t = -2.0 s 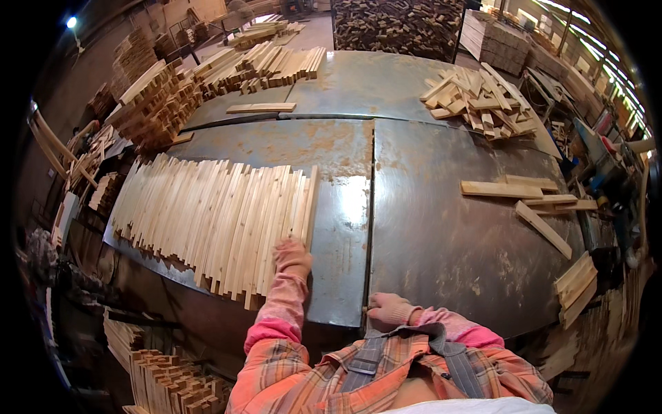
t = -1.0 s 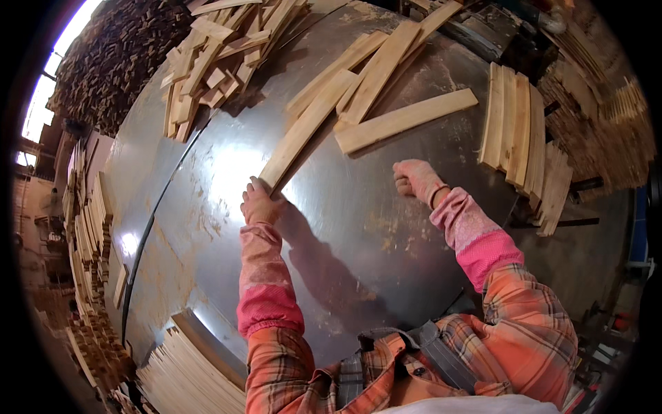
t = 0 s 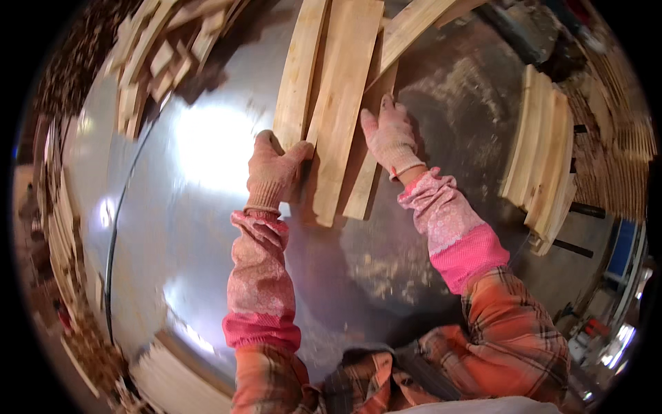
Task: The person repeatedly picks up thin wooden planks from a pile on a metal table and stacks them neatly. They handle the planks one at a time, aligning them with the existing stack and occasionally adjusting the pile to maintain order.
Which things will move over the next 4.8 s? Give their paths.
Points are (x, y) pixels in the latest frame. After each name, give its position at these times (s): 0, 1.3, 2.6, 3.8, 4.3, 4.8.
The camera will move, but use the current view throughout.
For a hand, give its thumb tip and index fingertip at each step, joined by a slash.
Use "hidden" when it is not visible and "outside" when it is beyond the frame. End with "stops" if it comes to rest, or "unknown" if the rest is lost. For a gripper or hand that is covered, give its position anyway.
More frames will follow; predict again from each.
pair of pale wooden planks: (299, 75) (244, 361) (223, 336) (234, 353) stops
wide pale wooden plank: (342, 103) (293, 324) (268, 314) (256, 318) (243, 319) (248, 312)
pale wooden plank: (373, 140) (296, 314) (292, 300) (294, 292) (264, 309) (263, 299)
short pale wooden plank: (410, 27) (410, 27) (410, 27) (410, 27) (410, 27) (258, 153)
left hand: (308, 152)/(280, 148) (289, 371)/(266, 364) (263, 363)/(226, 356) (286, 338)/(284, 330) (285, 340)/(251, 325) (280, 333)/(262, 318)
right hand: (364, 117)/(391, 99) (319, 347)/(320, 327) (315, 343)/(313, 313) (330, 335)/(330, 311) (309, 348)/(304, 338) (300, 280)/(290, 256)

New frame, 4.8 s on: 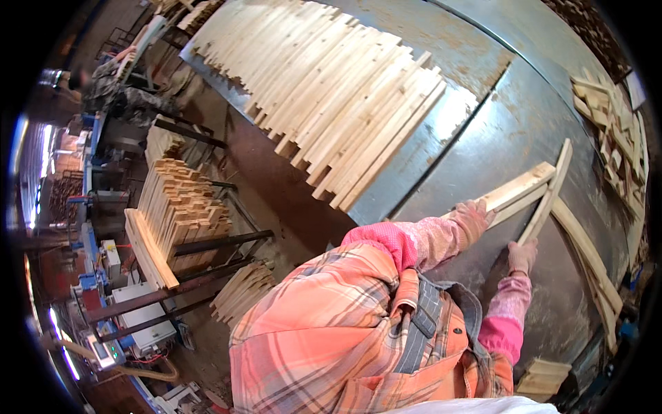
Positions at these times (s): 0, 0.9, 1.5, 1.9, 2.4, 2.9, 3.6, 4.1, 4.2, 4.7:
wide pale wooden plank: (496, 198) (481, 208) (473, 163) (471, 162) (461, 180) (392, 149) stops
pale wooden plank: (505, 213) (483, 215) (479, 168) (475, 168) (464, 185) (401, 153) stops
short pale wooden plank: (548, 197) (484, 217) (484, 169) (482, 168) (469, 187) (411, 157) (410, 164) stops
long pale wooden plank: (584, 248) (584, 248) (558, 203) (499, 220) (451, 207) (412, 179) (417, 185) stops
left hand: (477, 225)/(490, 210) (460, 220)/(465, 199) (450, 206)/(448, 172) (451, 202)/(445, 167) (454, 216)/(448, 167) (396, 178)/(388, 158) (314, 163)/(314, 170) (314, 161)/(317, 169) (321, 161)/(320, 169) (321, 157)/(321, 158)
right hand: (516, 244)/(531, 238) (514, 245)/(530, 233) (558, 184)/(559, 179) (512, 182)/(515, 187) (461, 220)/(456, 212) (432, 231)/(434, 221) (414, 225)/(414, 219) (408, 210)/(409, 203) (403, 204)/(408, 196) (396, 202)/(403, 195)

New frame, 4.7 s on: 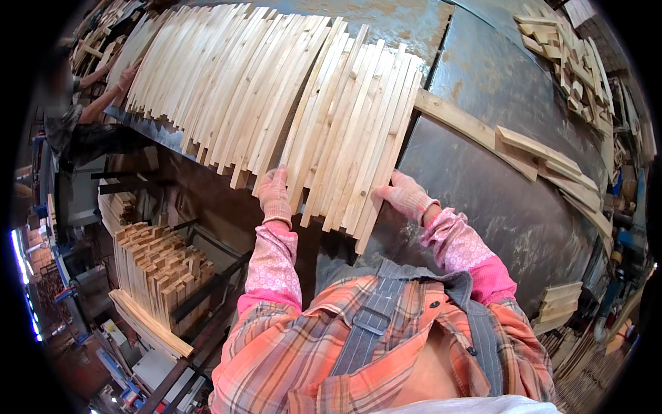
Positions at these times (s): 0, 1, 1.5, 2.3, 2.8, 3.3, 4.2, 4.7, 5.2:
long pale wooden plank: (391, 164) (386, 163) (391, 162) (371, 156) (368, 141) (368, 141) (368, 141) hidden hidden
knotty pale wooden plank: (477, 132) (477, 132) (477, 132) (477, 132) (483, 167) (555, 178) (455, 173) (369, 186) (385, 156)
thin pale wooden slat: hidden hidden hidden (198, 100) (208, 118) stops
bunch of long wooden planks: hidden hidden hidden (549, 165) (549, 165) (531, 146) (445, 137) (363, 158) (350, 138)
left hand: (281, 166)/(280, 166) (296, 153)/(281, 162) (294, 154)/(287, 157) (201, 160)/(196, 152) (370, 100)/(370, 84) (512, 108)/(501, 89) (390, 171)/(389, 158) (341, 172)/(338, 154) (509, 114)/(501, 94)
right hand: (378, 190)/(381, 178) (376, 189)/(382, 180) (380, 188)/(382, 181) (377, 173)/(379, 162) (475, 173)/(478, 164) (550, 176)/(542, 183) (450, 191)/(471, 177) (363, 185)/(393, 161) (521, 193)/(517, 196)

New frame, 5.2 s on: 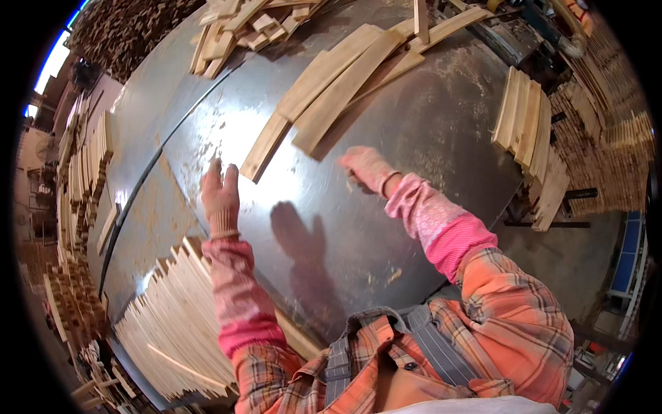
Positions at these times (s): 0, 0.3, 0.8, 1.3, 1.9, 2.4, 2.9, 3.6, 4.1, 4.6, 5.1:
long pale wooden plank: (279, 122) (294, 99) (323, 163) (334, 211) (294, 297) (279, 282) (286, 268) (251, 316) (228, 304) hidden hidden
short pale wooden plank: (329, 70) (329, 70) (337, 122) (334, 175) (265, 246) (279, 247) (279, 241) (250, 299) (237, 289) hidden hidden
wide pale wooden plank: (346, 91) (346, 91) (366, 128) (362, 183) (312, 229) (297, 247) (306, 239) (266, 287) (246, 278) stops
pair of pale wooden planks: hidden hidden hidden hidden (317, 109) (317, 109) (317, 109) (317, 109) (317, 109) (344, 106) (326, 149)
pale wooden plank: hidden hidden hidden hidden hidden hidden (379, 94) (379, 94) (369, 84) (379, 96) (393, 111)
left hand: (233, 167)/(218, 160) (287, 91)/(260, 94) (340, 161)/(329, 162) (347, 229)/(344, 218) (306, 286)/(278, 285) (321, 313)/(312, 304) (308, 293)/(289, 282) (253, 308)/(230, 299) (319, 154)/(295, 156) (372, 141)/(355, 150) (342, 184)/(330, 186)
right hand: (340, 162)/(345, 166) (352, 113)/(358, 121) (359, 150)/(375, 151) (360, 212)/(378, 200) (320, 255)/(330, 237) (310, 273)/(314, 260) (286, 269)/(300, 224) (280, 315)/(272, 276) (380, 142)/(398, 125) (395, 163)/(405, 131) (406, 160)/(414, 132)

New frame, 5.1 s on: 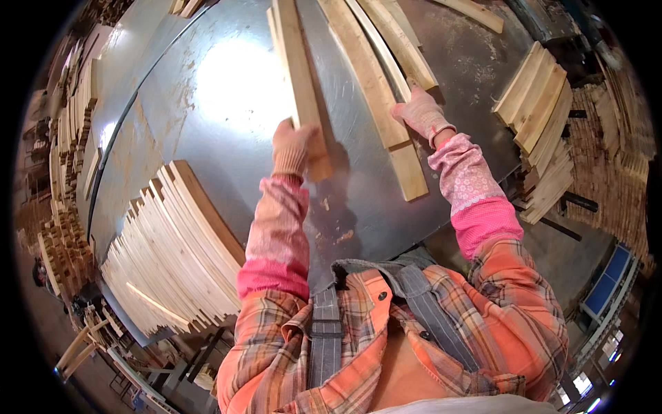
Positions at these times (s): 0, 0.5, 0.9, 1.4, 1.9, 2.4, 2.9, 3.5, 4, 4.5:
pair of pale wooden planks: (297, 88) (212, 216) (228, 219) (224, 214) hidden hidden hidden hidden hidden hidden
long knotty wooden plank: (388, 129) (388, 129) (388, 129) (353, 103) (242, 219) (231, 199) (231, 199) (231, 199) hidden hidden
pale wooden plank: (364, 72) (340, 81) (245, 227) (238, 221) hidden hidden hidden hidden hidden hidden
pale wooden plank: (383, 52) (336, 68) (237, 216) (240, 214) hidden hidden hidden hidden hidden hidden
pale wooden plank: hidden (344, 45) (344, 45) (344, 45) (344, 45) (344, 45) (319, 26) (258, 183) (243, 225) (243, 215)
pale wooden plank: hidden hidden (376, 52) (376, 52) (376, 52) (378, 35) (347, 55) (352, 68) (266, 191) (264, 181)
short pale wooden plank: hidden hidden hidden hidden hidden outside outside outside outside (272, 62)
left hand: (310, 129)/(300, 129) (263, 253)/(229, 244) (265, 246)/(233, 231) (263, 246)/(236, 230) (257, 223)/(228, 204) (298, 138)/(279, 124) (341, 84)/(330, 87) (285, 211)/(292, 204) (277, 234)/(257, 223) (278, 228)/(249, 208)
right hand: (390, 110)/(408, 80) (360, 138)/(373, 113) (289, 282)/(281, 245) (374, 169)/(392, 136) (276, 234)/(280, 207) (398, 84)/(406, 73) (352, 88)/(359, 82) (379, 135)/(382, 106) (307, 273)/(300, 241) (309, 112)/(328, 88)

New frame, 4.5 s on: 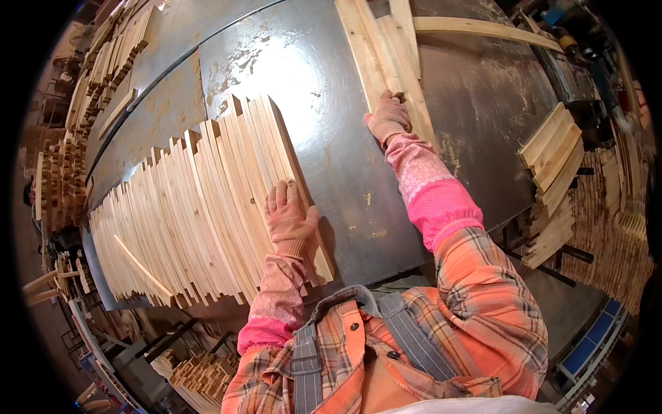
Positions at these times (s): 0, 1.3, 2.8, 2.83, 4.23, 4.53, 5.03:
short pale wooden plank: (362, 57) (584, 205) (572, 203) (572, 203) (572, 203) hidden hidden
short pale wooden plank: (385, 52) (387, 59) (354, 119) (352, 125) (305, 157) (327, 162) (327, 162)
long pale wooden plank: (412, 93) (412, 93) (400, 107) (393, 115) (328, 157) (345, 163) (345, 163)
long knotty wooden plank: (486, 29) (486, 29) (486, 29) (486, 29) (486, 29) (494, 62) (375, 140)
left hand: (312, 211)/(290, 183) (394, 118)/(373, 103) (375, 181)/(376, 158) (374, 191)/(376, 166) (339, 181)/(320, 148) (355, 168)/(339, 140) (371, 170)/(336, 146)
right hand: (369, 115)/(389, 100) (565, 223)/(574, 228) (416, 166)/(417, 156) (414, 180)/(415, 166) (419, 95)/(417, 83) (489, 72)/(484, 64) (348, 147)/(364, 151)

